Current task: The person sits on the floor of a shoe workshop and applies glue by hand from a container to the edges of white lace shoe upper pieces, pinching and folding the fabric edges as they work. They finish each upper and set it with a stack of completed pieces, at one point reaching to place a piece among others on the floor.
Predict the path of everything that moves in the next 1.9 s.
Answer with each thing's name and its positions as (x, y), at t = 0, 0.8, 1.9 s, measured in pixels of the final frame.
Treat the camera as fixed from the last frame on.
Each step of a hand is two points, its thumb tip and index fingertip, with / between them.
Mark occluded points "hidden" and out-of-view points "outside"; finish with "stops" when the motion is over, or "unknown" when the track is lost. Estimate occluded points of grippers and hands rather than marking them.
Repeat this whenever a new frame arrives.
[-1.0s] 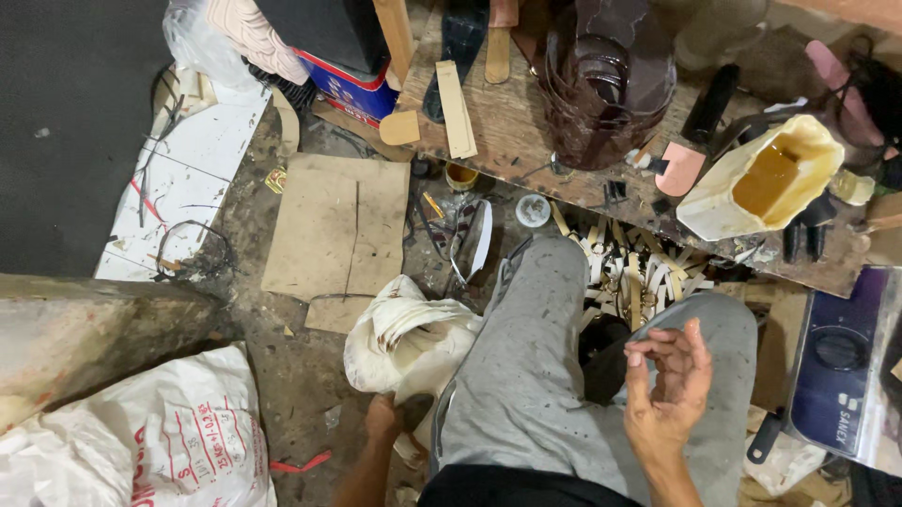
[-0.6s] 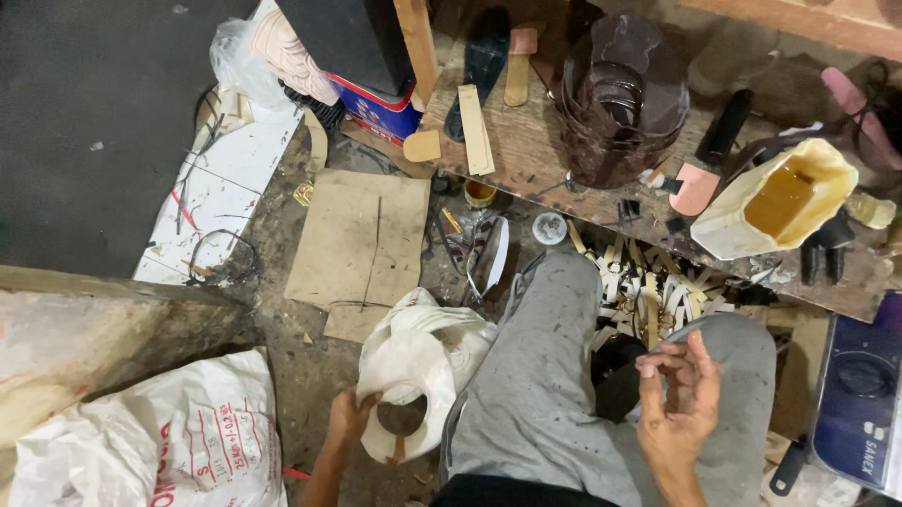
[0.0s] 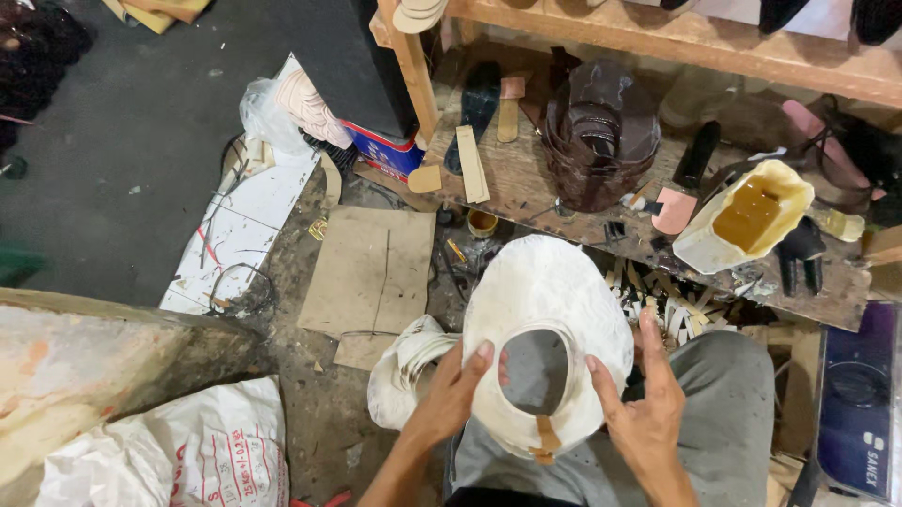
white lace shoe upper with tan heel strip: (547, 338) (638, 350) (672, 366)
white lace shoe upper with tan heel strip: hidden (533, 319) (513, 194)
left hand: (480, 344)/(494, 349) (498, 339)/(497, 326) (633, 429)/(657, 407)
right hand: (595, 360)/(651, 310) (722, 380)/(793, 381) (772, 405)/(900, 382)

